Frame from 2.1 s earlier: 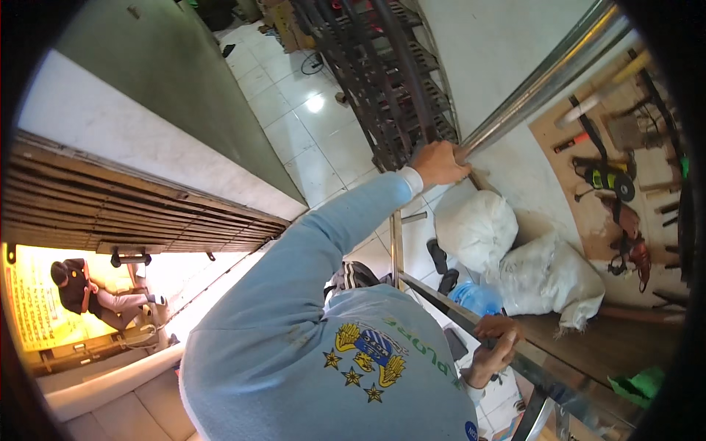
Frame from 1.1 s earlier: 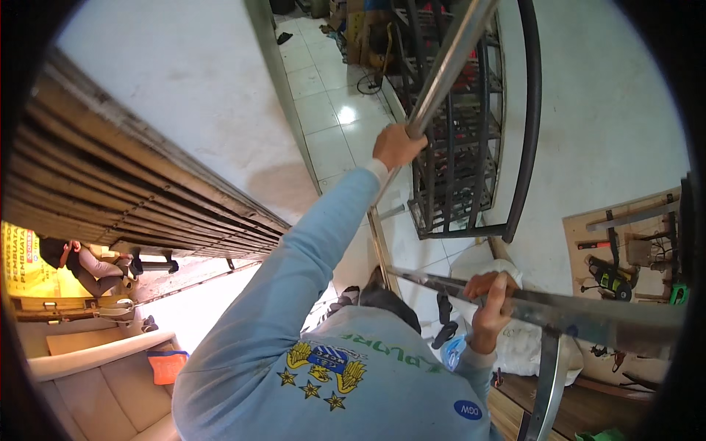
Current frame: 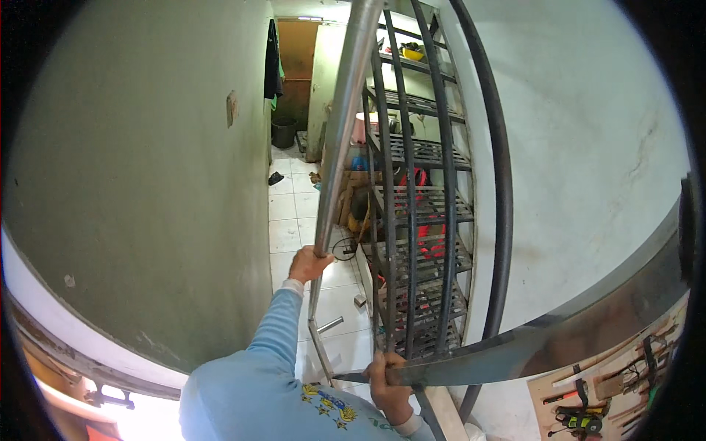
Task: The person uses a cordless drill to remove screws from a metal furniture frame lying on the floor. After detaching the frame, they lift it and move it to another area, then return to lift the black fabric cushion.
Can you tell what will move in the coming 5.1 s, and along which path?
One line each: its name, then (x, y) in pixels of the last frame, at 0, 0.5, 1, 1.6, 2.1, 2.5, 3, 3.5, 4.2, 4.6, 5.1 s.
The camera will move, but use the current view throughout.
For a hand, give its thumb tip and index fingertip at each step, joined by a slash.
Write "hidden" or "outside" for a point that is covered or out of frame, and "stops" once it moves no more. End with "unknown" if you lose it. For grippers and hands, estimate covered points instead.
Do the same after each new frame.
chrome metal furniture frame: (425, 372) (412, 339) (426, 318) (405, 287) (397, 274) (384, 246) (373, 227) (363, 205) (363, 199) (370, 198) (356, 161)
left hand: (336, 257)/(328, 259) (311, 258)/(305, 260) (320, 243)/(312, 246) (316, 226)/(313, 229) (319, 227)/(315, 228) (320, 218)/(315, 220) (315, 198)/(312, 200) (309, 184)/(307, 187) (318, 171)/(315, 174) (328, 170)/(326, 172) (336, 133)/(344, 122)
right hand: (376, 359)/(377, 369) (355, 346)/(358, 357) (370, 305)/(365, 318) (352, 272)/(350, 286) (345, 262)/(346, 273) (336, 230)/(336, 242) (330, 208)/(329, 219) (322, 192)/(322, 201) (328, 183)/(328, 189) (335, 181)/(336, 187) (335, 184)/(338, 188)

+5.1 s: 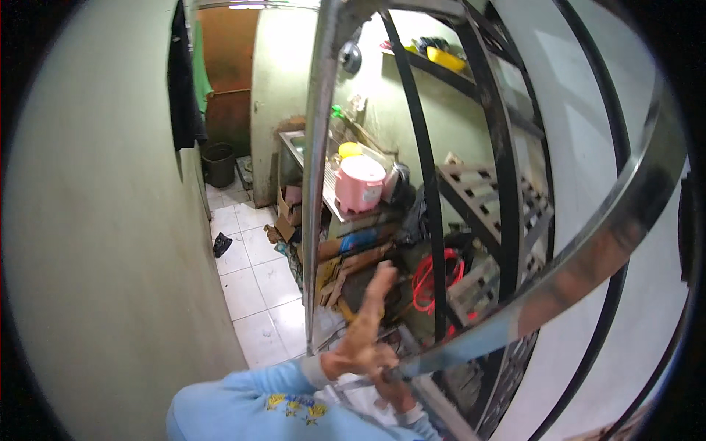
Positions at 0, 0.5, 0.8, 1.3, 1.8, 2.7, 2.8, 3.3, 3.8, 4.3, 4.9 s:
chrome metal furniture frame: (425, 362) (411, 388) (421, 394) (393, 401) (357, 398) (366, 390) (371, 390) (359, 382) outside (379, 422) (360, 363)
left hand: (396, 348)/(383, 271) (444, 370)/(460, 361) (446, 361)/(458, 356) (398, 318)/(430, 364) (360, 319)/(400, 365) (383, 338)/(403, 374) (388, 333)/(406, 372) (359, 294)/(377, 347) (377, 309)/(409, 360) (348, 260)/(392, 318) (346, 207)/(374, 279)
right hand: (366, 369)/(370, 370) (385, 395)/(400, 386) outside outside outside outside outside stops

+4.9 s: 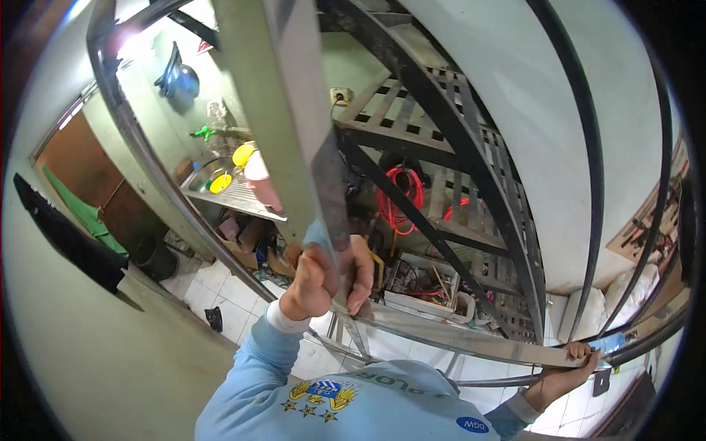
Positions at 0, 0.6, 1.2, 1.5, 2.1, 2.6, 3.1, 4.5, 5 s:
chrome metal furniture frame: (403, 324) (417, 293) (438, 263) (441, 263) (472, 265) (443, 264) (443, 264) hidden hidden
left hand: (287, 263)/(366, 285) (352, 220)/(390, 243) (393, 185)/(414, 212) (400, 187)/(417, 197) (371, 235)/(352, 206) (336, 306)/(325, 311) (466, 362)/(450, 359) (601, 380)/(593, 377) (620, 366)/(616, 361)
right hand: (599, 349)/(590, 351) (591, 309)/(583, 312) (594, 283)/(585, 287) (590, 289)/(583, 282) (606, 329)/(602, 320) (619, 374)/(616, 371) (630, 388)/(628, 386) outside (592, 437)/(588, 440)

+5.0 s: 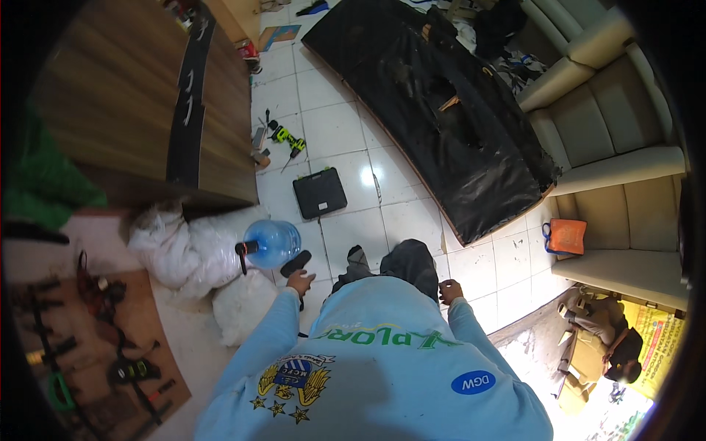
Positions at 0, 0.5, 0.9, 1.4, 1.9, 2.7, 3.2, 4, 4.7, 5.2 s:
left hand: (315, 275)/(306, 272) (328, 194)/(323, 200) (311, 180)/(310, 185) (263, 75)/(261, 82) (300, 53)/(288, 63) (307, 67)/(305, 62) (305, 71)/(302, 69) stops
right hand: (437, 283)/(440, 285) (447, 175)/(451, 176) (410, 78)/(413, 81) (393, 97)/(398, 101) (369, 53)/(374, 59) (350, 87)/(353, 93) (392, 64)/(401, 66) (432, 86)/(440, 103) (373, 30)/(382, 24) (368, 27)/(379, 20)

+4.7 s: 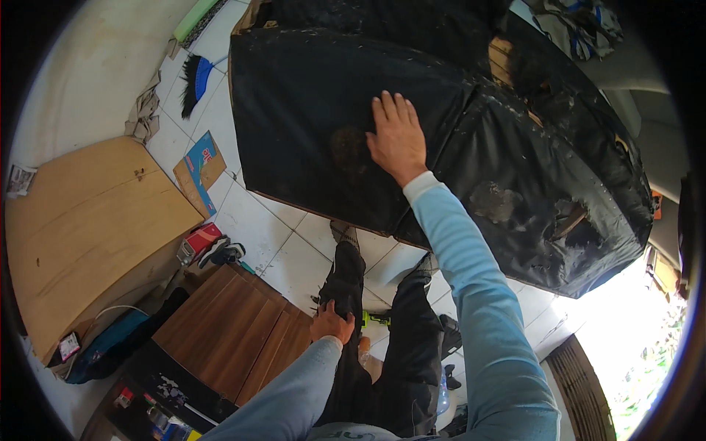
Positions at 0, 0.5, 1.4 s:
left hand: (349, 315)/(330, 300) (348, 318)/(328, 307) (337, 305)/(322, 295)
right hand: (375, 133)/(383, 99) (341, 112)/(350, 75) (299, 64)/(308, 58)

